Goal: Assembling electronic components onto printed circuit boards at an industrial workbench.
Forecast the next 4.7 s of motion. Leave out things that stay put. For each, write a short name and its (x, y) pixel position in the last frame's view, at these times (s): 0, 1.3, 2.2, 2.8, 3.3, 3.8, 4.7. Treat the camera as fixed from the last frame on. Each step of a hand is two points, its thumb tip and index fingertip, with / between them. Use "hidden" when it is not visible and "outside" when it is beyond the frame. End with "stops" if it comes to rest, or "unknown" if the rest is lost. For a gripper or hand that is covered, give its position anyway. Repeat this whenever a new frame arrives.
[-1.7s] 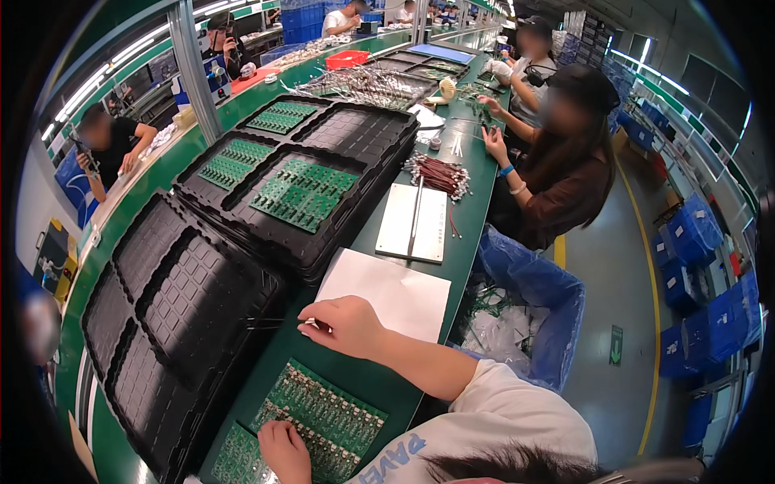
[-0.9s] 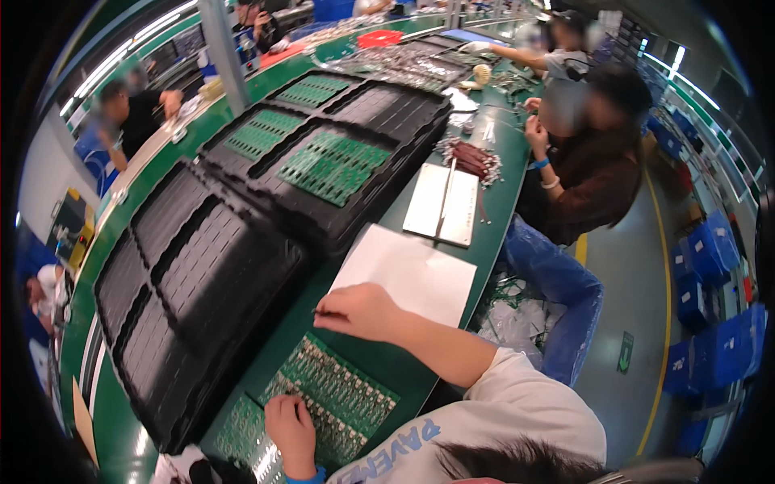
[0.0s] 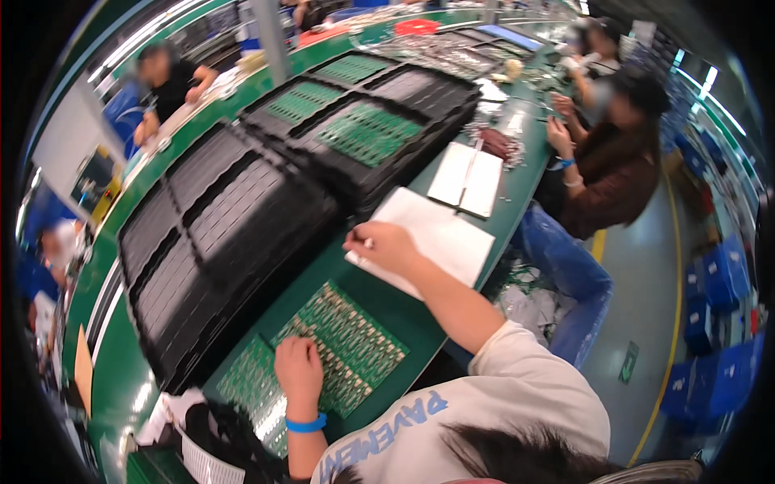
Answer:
black tweezers: (355, 236) (338, 249) (348, 226) stops
right hand: (354, 246)/(365, 241) (343, 260)/(350, 253) (353, 238)/(358, 233) (349, 235)/(358, 230) (349, 239)/(356, 235) (349, 239)/(355, 233) (357, 239)/(362, 230)

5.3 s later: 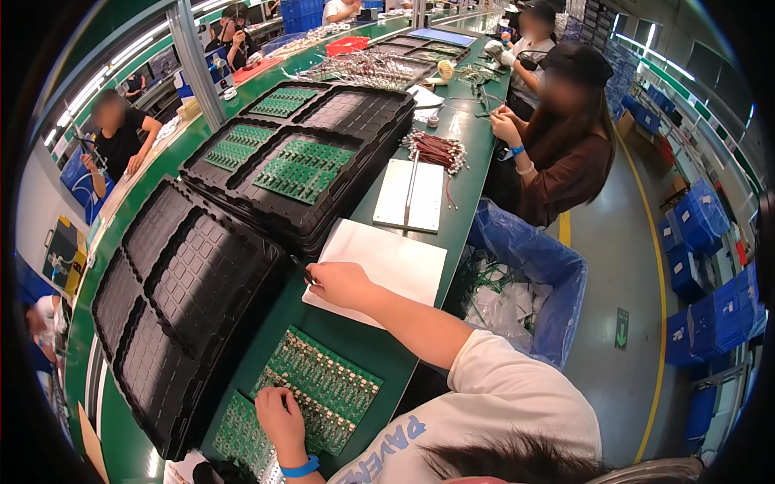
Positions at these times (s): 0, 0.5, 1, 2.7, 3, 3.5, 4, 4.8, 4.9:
black tweezers: (303, 269) (302, 270) (330, 269) (335, 279) (329, 271) (313, 266) (310, 265) (313, 284) (298, 284)
left hand: (297, 394)/(294, 394) (296, 392)/(293, 393) (313, 387)/(310, 386) (312, 391)/(309, 391) (307, 395)/(304, 395) (300, 398)/(296, 398) stops
right hand: (320, 285)/(321, 274) (319, 284)/(320, 274) (346, 276)/(342, 273) (338, 283)/(345, 278) (335, 287)/(341, 281) (311, 274)/(323, 273) (311, 271)/(326, 273) (320, 287)/(326, 283) (314, 290)/(319, 286)

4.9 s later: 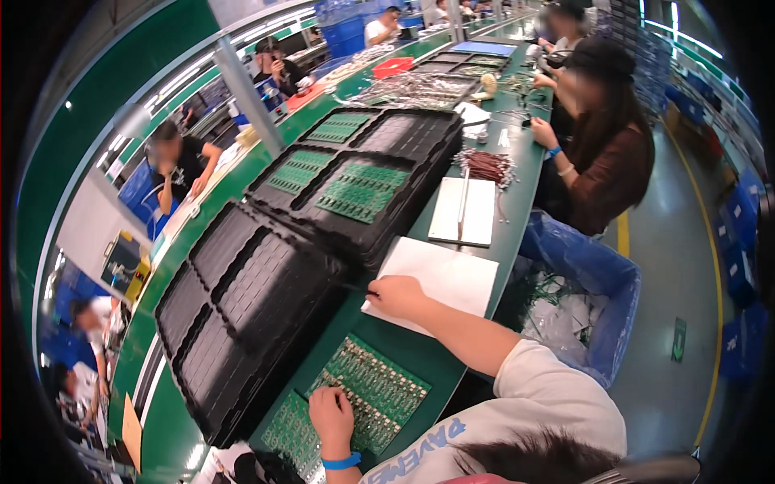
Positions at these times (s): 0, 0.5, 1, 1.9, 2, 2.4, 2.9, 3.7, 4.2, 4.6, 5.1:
black tweezers: (363, 290) (373, 275) (371, 289) (373, 281) (372, 273) (374, 277) (373, 272) (376, 272) (372, 286) (374, 284) (380, 276)
right hand: (378, 296)/(383, 292) (367, 286)/(372, 285) (372, 290)/(381, 290) (377, 290)/(389, 290) (375, 285)/(387, 287) (377, 287)/(389, 288) (376, 283)/(385, 284) (373, 284)/(378, 287) (382, 296)/(392, 295) (376, 290)/(392, 295) (388, 283)/(398, 286)

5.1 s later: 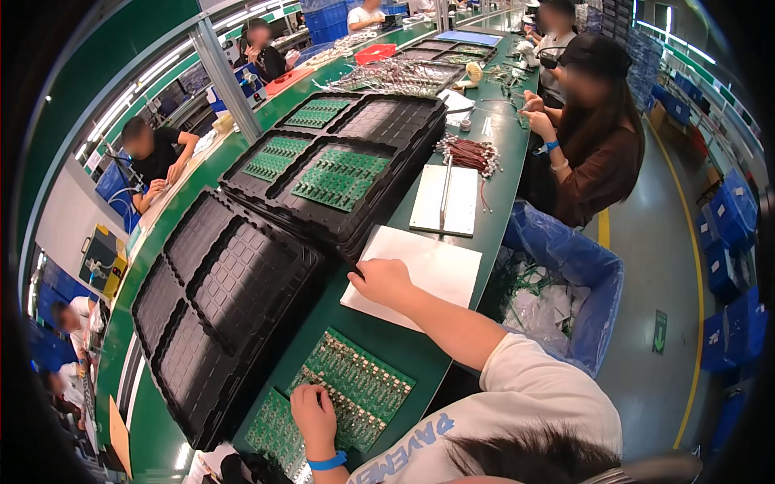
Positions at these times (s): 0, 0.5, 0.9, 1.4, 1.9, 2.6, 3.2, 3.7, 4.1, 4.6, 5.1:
black tweezers: (355, 269) (354, 261) (358, 267) (378, 247) (371, 256) (366, 264) (369, 330) stops
left hand: (333, 391)/(329, 391) (332, 390)/(328, 390) (333, 393)/(330, 391) (341, 389)/(337, 387) (342, 387)/(338, 384) (342, 374)/(341, 374) (324, 378)/(323, 370) (340, 371)/(339, 369) (353, 368)/(344, 364) (342, 367)/(338, 360) (325, 378)/(325, 376)
right hand: (361, 273)/(372, 276) (355, 267)/(356, 265) (362, 269)/(367, 268) (375, 242)/(389, 247) (373, 244)/(379, 247) (362, 236)/(379, 249) (354, 329)/(354, 316) (349, 363)/(340, 359) (348, 355)/(342, 354) (341, 349)/(336, 347) (334, 364)/(330, 363)

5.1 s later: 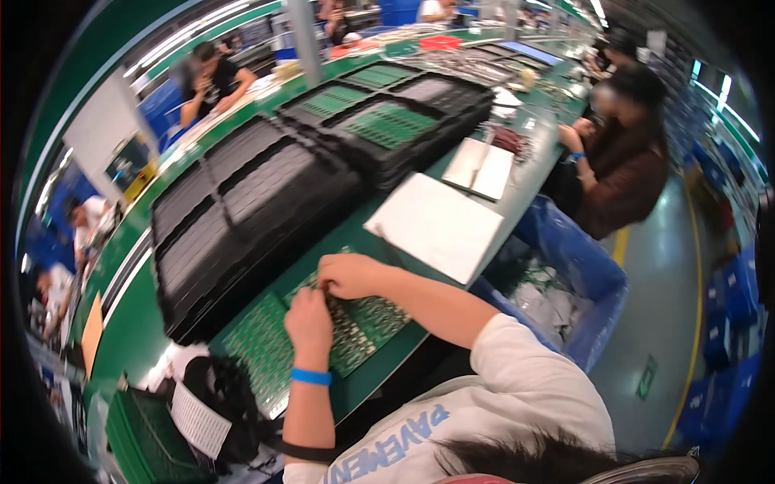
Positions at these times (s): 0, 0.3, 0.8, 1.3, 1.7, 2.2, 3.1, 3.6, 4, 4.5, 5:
left hand: (326, 298)/(326, 297) (322, 295)/(323, 284) (333, 297)/(334, 291) (335, 291)/(332, 290) (342, 292)/(340, 286) (342, 287)/(338, 282) (350, 288)/(347, 281) (350, 286)/(344, 278) (351, 287)/(344, 277) (348, 285)/(342, 277) (347, 289)/(344, 285)
right hand: (339, 286)/(334, 285) (330, 283)/(328, 279) (344, 274)/(339, 275) (344, 269)/(337, 275) (346, 275)/(341, 273) stops

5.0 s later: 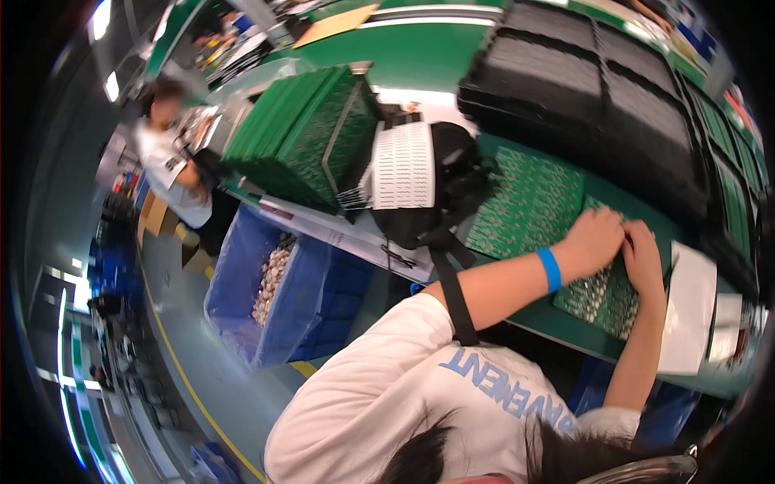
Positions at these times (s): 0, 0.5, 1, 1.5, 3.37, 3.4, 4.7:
left hand: (617, 241)/(618, 235) (603, 233)/(613, 228) (599, 229)/(609, 227) (605, 239)/(609, 234) (606, 247)/(609, 242) (606, 248)/(609, 242) (599, 239)/(598, 233)
right hand: (632, 238)/(630, 230) (635, 233)/(631, 225) outside (634, 441)/(617, 437) unknown

